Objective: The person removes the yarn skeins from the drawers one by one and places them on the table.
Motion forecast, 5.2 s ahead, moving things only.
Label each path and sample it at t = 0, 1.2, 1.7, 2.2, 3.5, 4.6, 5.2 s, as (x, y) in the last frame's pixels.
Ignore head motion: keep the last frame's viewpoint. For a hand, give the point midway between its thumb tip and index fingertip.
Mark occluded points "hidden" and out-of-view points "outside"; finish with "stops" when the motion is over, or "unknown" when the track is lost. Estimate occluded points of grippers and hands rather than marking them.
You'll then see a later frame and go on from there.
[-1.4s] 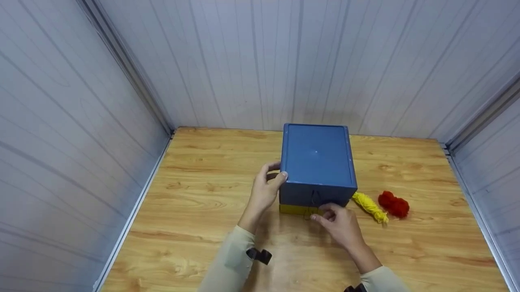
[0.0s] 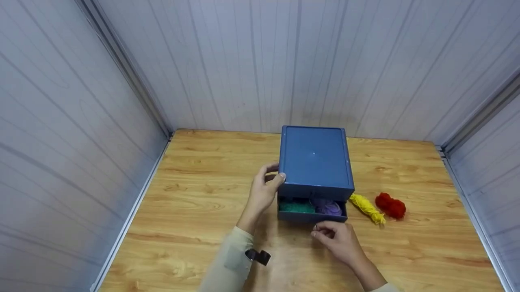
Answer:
blue plastic drawer: (312, 211) (314, 226) stops
purple yarn skein: (327, 208) (328, 230) (327, 231) (327, 231) (327, 231) (320, 230) (319, 230)
teal green yarn skein: (297, 208) (297, 234) stops
right hand: (310, 231) (312, 260) (312, 264) (318, 265) (320, 228) (311, 226) (311, 224)

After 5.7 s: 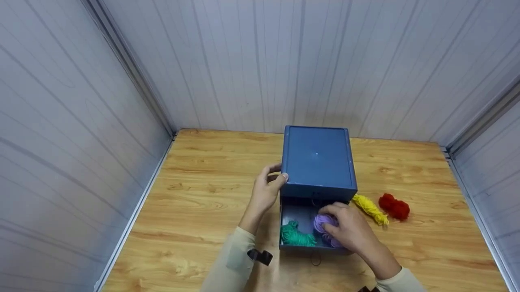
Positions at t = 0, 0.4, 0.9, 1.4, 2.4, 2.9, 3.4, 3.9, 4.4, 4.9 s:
purple yarn skein: (327, 227) (334, 226) (352, 223) (366, 224) (358, 223) (358, 222) (359, 222) (367, 226) stops
right hand: (318, 219) (326, 215) (346, 211) (358, 212) (356, 216) (356, 215) (358, 216) (356, 214) (345, 210) (327, 214)

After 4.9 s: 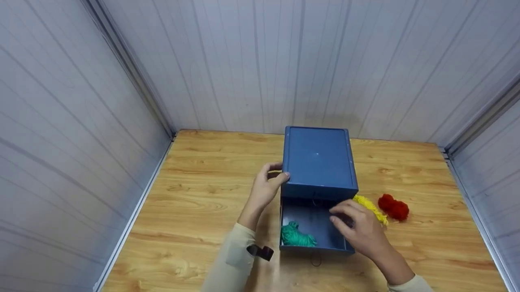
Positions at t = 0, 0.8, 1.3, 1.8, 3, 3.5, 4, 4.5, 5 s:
teal green yarn skein: (297, 236) (297, 236) (296, 235) (297, 233) (307, 228) (319, 224) (337, 219) (355, 218) (376, 219)
right hand: (328, 214) (301, 230) (298, 236) (298, 235) (308, 229) (319, 226) (338, 222) (355, 220) (375, 220)

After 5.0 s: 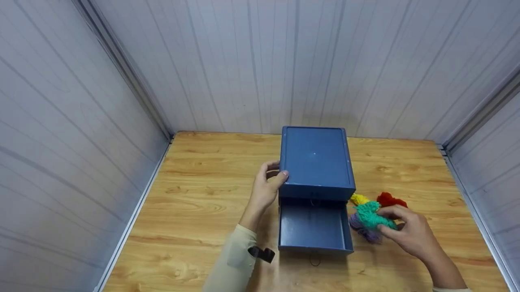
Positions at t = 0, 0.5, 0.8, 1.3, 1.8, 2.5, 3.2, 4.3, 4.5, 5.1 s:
teal green yarn skein: (375, 217) (389, 220) (394, 224) (399, 229) stops
right hand: (373, 219) (388, 222) (393, 226) (400, 230) (399, 230) (394, 224) (380, 222) (348, 242) (342, 248) (328, 261)

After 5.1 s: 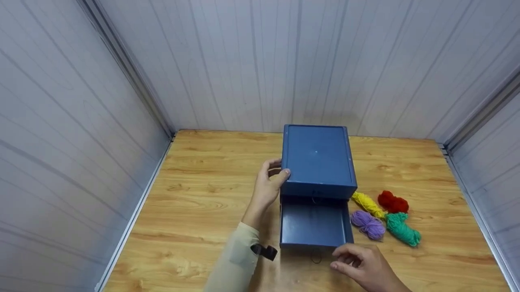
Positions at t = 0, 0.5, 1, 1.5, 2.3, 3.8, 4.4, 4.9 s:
blue plastic drawer: (316, 225) (316, 225) (316, 225) (317, 226) (317, 225) (315, 209) (314, 203) (316, 199)
right hand: (330, 259) (322, 266) (317, 264) (312, 261) (311, 258) (309, 228) (308, 217) (310, 212)

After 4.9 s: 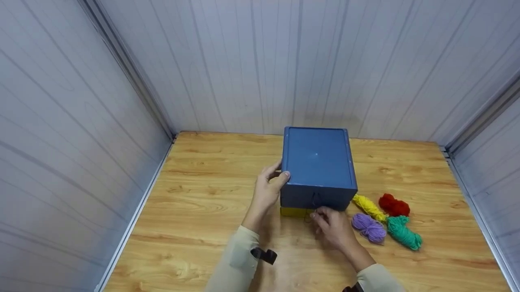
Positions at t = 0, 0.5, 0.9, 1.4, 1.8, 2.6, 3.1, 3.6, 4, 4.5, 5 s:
yellow plastic drawer: (309, 213) (309, 213) (309, 213) (311, 212) (312, 213) (312, 223) (312, 230) (313, 232) stops
right hand: (310, 215) (309, 219) (308, 219) (309, 221) (308, 224) (308, 243) (308, 257) (309, 266) (309, 272) (313, 273) (318, 256)

